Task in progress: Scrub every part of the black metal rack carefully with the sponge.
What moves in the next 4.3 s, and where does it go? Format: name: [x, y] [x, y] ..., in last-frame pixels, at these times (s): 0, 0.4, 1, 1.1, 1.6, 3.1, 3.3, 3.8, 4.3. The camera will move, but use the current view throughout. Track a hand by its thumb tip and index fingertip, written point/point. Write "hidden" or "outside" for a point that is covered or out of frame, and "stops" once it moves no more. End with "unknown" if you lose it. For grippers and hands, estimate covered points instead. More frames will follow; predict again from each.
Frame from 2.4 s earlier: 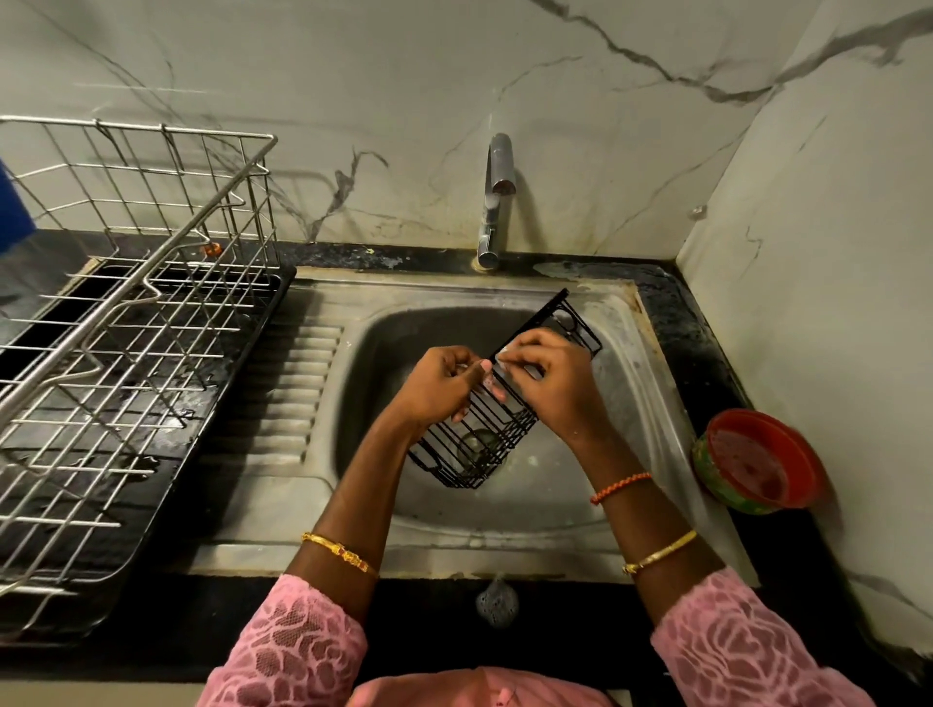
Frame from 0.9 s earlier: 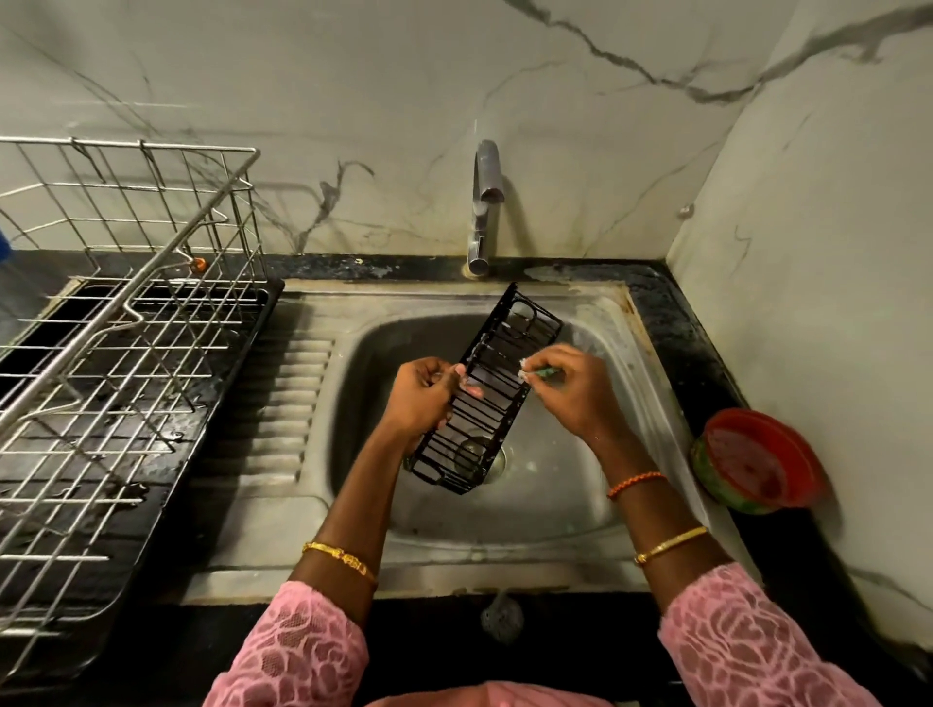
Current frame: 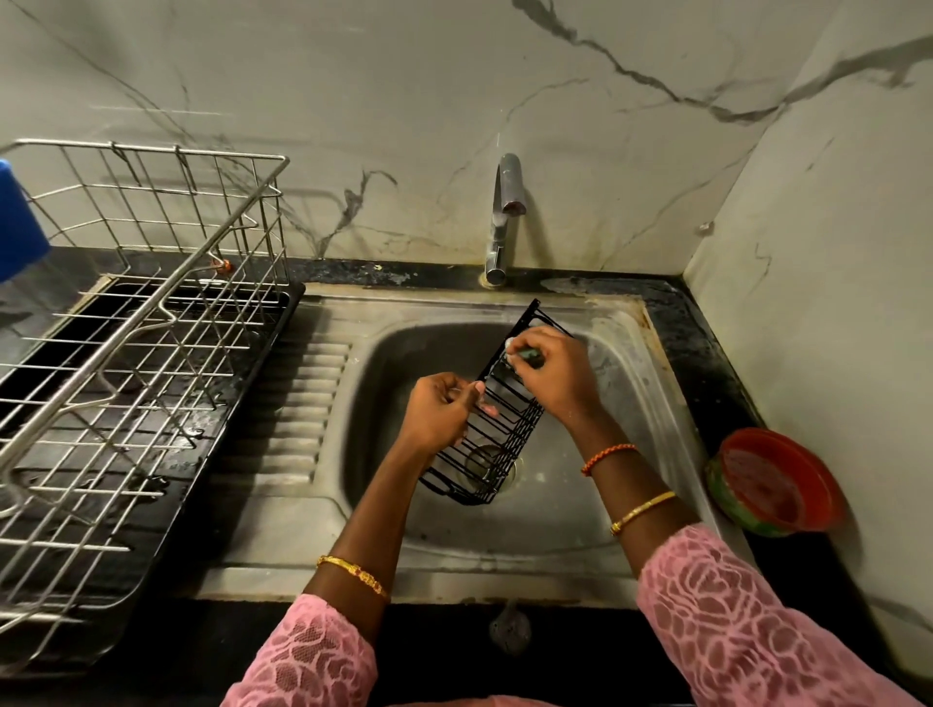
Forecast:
black wire rack: [496, 405] [493, 399] [502, 397] [503, 401] [521, 404] [552, 411] [553, 404] [530, 410] [539, 422]
small green sponge: [522, 351] [556, 357] [550, 352] [532, 339] [584, 332] [595, 346] [597, 345] [564, 303] [583, 323]
left hand: [476, 382]/[475, 399] [472, 379]/[471, 398] [475, 379]/[478, 400] [479, 380]/[481, 402] [501, 385]/[501, 407] [536, 373]/[537, 391] [530, 352]/[535, 379] [528, 328]/[518, 382] [553, 335]/[530, 390]
right hand: [515, 357]/[511, 352] [544, 356]/[545, 348] [542, 351]/[537, 340] [530, 341]/[524, 331] [574, 333]/[571, 320] [588, 345]/[579, 336] [588, 344]/[582, 335] [562, 305]/[554, 290] [569, 319]/[566, 307]

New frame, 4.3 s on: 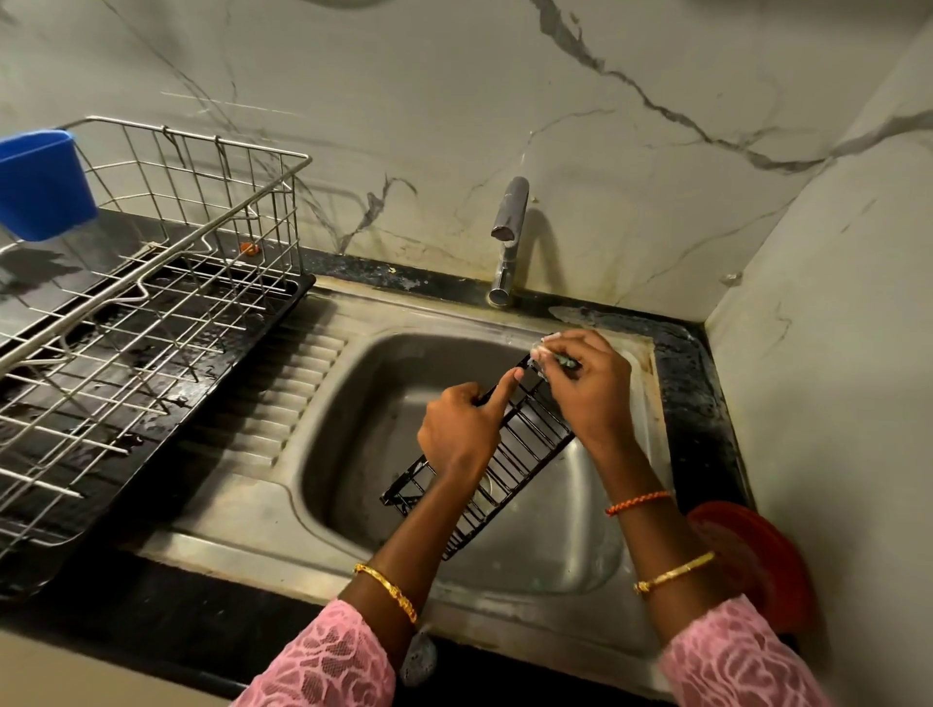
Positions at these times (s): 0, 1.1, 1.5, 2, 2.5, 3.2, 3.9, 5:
small green sponge: [555, 359] [567, 366] [574, 383] [574, 395] [547, 382] [531, 368] [565, 366] [496, 420]
left hand: [521, 366]/[491, 418] [503, 371]/[481, 429] [492, 377]/[470, 439] [467, 364]/[467, 429] [451, 349]/[467, 409] [444, 359]/[481, 403] [475, 375]/[468, 421] [453, 380]/[455, 429]
right hand: [541, 352]/[542, 340] [558, 362]/[560, 344] [560, 374]/[561, 368] [559, 387]/[558, 380] [521, 382]/[523, 373] [521, 364]/[514, 352] [556, 366]/[550, 352] [483, 413]/[475, 396]

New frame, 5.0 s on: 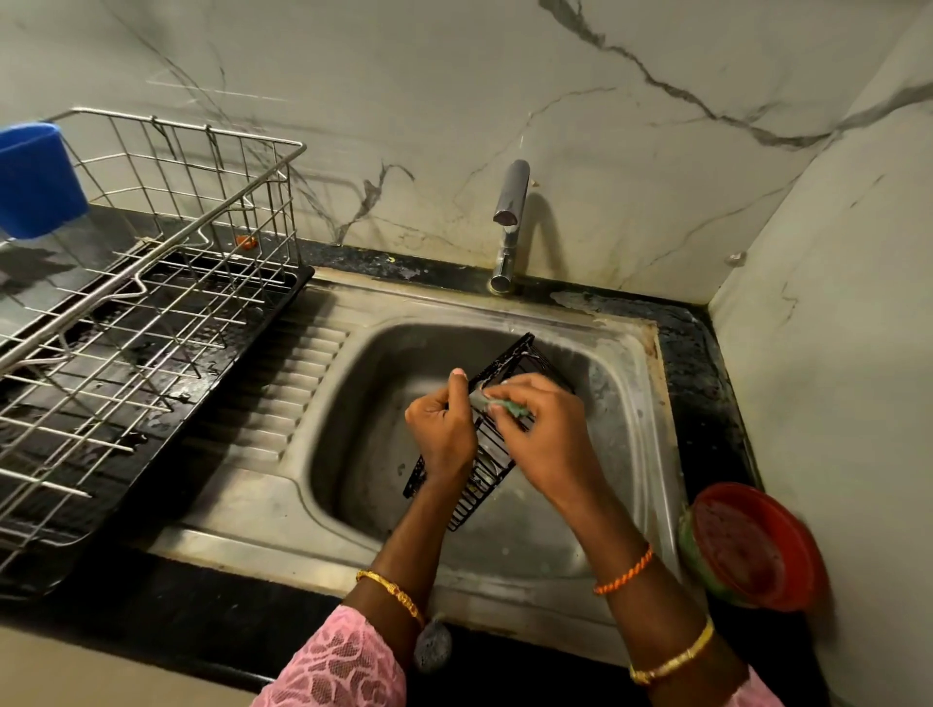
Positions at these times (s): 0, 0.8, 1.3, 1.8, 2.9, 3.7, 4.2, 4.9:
black wire rack: [487, 434] [486, 441] [493, 439] [497, 423] [502, 423] [498, 422] [506, 414] [510, 417]
small green sponge: [504, 408] [490, 361] [498, 387] [517, 400] [538, 396] [537, 385] [559, 374] [542, 376]
left hand: [459, 369]/[463, 418] [459, 383]/[456, 421] [468, 372]/[478, 414] [457, 363]/[458, 406] [462, 364]/[461, 405] [483, 341]/[487, 384] [505, 341]/[500, 380] [491, 347]/[486, 388]
right hand: [491, 401]/[483, 384] [488, 357]/[478, 341] [493, 388]/[482, 368] [509, 394]/[504, 378] [537, 401]/[535, 384] [544, 390]/[538, 368] [565, 379]/[569, 361] [550, 377]/[544, 360]

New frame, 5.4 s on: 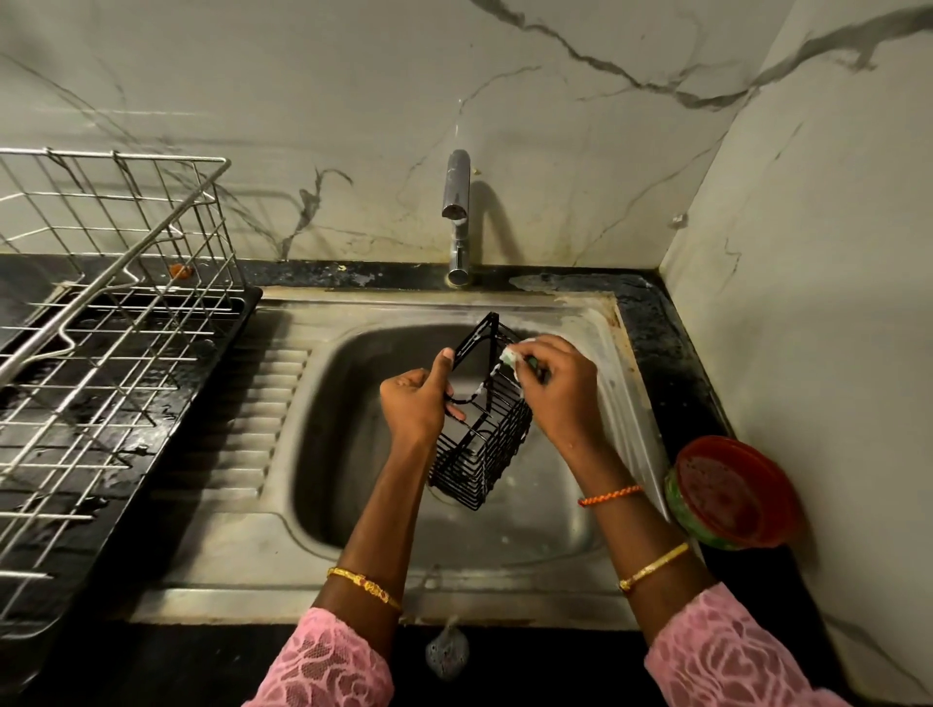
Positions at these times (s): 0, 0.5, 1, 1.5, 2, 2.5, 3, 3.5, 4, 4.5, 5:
black wire rack: [484, 414] [481, 415] [487, 427] [494, 437] [507, 436] [473, 418] [470, 413] [482, 408] [505, 413] [493, 435] [491, 432]
small green sponge: [515, 359] [510, 370] [504, 336] [529, 361] [545, 374] [492, 384] [496, 338] [514, 393] [542, 412] [473, 356] [466, 370]
left hand: [452, 351]/[454, 395] [452, 351]/[452, 394] [456, 365]/[456, 408] [464, 373]/[463, 415] [463, 357]/[469, 401] [444, 300]/[459, 363] [427, 309]/[441, 368] [432, 319]/[451, 373] [421, 325]/[474, 359] [412, 324]/[466, 366] [433, 350]/[437, 401]
right hand: [518, 357]/[514, 345] [522, 365]/[512, 352] [495, 328]/[493, 323] [524, 358]/[518, 349] [538, 383]/[537, 362] [492, 370]/[489, 359] [498, 338]/[496, 315] [503, 387]/[498, 375] [544, 413]/[539, 398] [490, 359]/[476, 340] [478, 367]/[460, 357]

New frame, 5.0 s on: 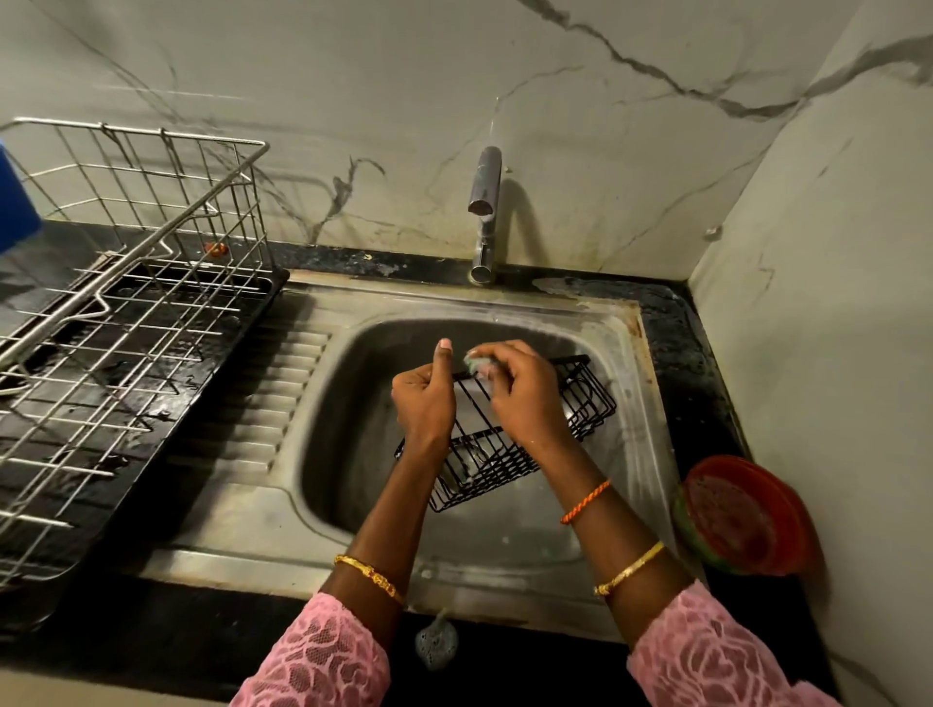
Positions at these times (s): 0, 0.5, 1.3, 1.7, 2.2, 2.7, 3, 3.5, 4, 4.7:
black wire rack: [499, 430] [493, 425] [487, 419] [484, 409] [467, 409] [461, 420] [465, 422] [462, 419] [467, 430] [469, 413]
small green sponge: [480, 366] [493, 408] [500, 372] [501, 409] [509, 427] [489, 410] [470, 378] [520, 391] [516, 418] [515, 372]
left hand: [449, 343]/[447, 394] [439, 347]/[434, 399] [435, 354]/[431, 396] [427, 355]/[427, 390] [402, 367]/[398, 391] [400, 376]/[393, 400] [407, 377]/[400, 403] [417, 370]/[407, 397] [414, 377]/[401, 406] [410, 368]/[400, 390]
right hand: [492, 364]/[475, 353] [489, 409]/[478, 397] [488, 370]/[488, 355] [492, 398]/[492, 382] [508, 419]/[506, 404] [487, 407]/[492, 394] [469, 376]/[473, 363] [518, 384]/[524, 369] [511, 411]/[517, 400] [519, 364]/[521, 352]

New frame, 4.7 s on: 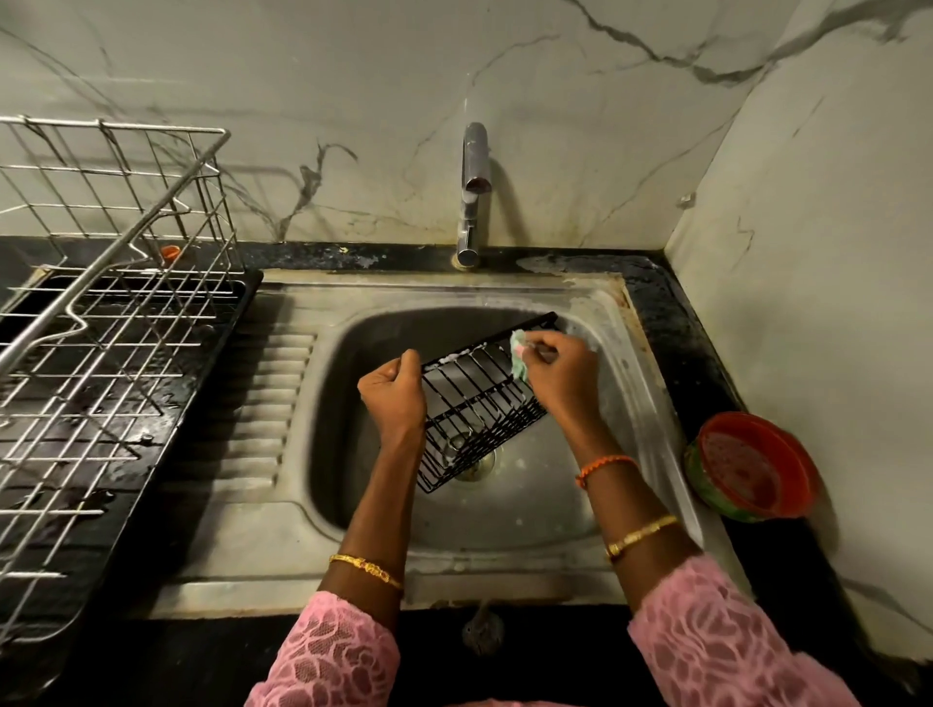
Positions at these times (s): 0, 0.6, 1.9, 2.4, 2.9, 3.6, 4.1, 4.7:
black wire rack: [483, 399] [484, 410] [478, 411] [462, 412] [459, 415] [450, 407] [460, 413] [462, 411]
small green sponge: [522, 353] [534, 387] [517, 344] [527, 335] [505, 343] [519, 332] [524, 352] [527, 325]
left hand: [415, 360]/[410, 383] [420, 369]/[414, 392] [401, 365]/[390, 387] [391, 364]/[379, 388] [389, 367]/[377, 391] [371, 365]/[366, 390] [385, 369]/[377, 394] [381, 368]/[373, 394]
right hand: [526, 344]/[526, 332] [528, 377]/[529, 368] [529, 336]/[513, 334] [523, 326]/[523, 322] [499, 347]/[495, 331] [511, 325]/[511, 315] [519, 346]/[520, 342] [523, 321]/[525, 317]

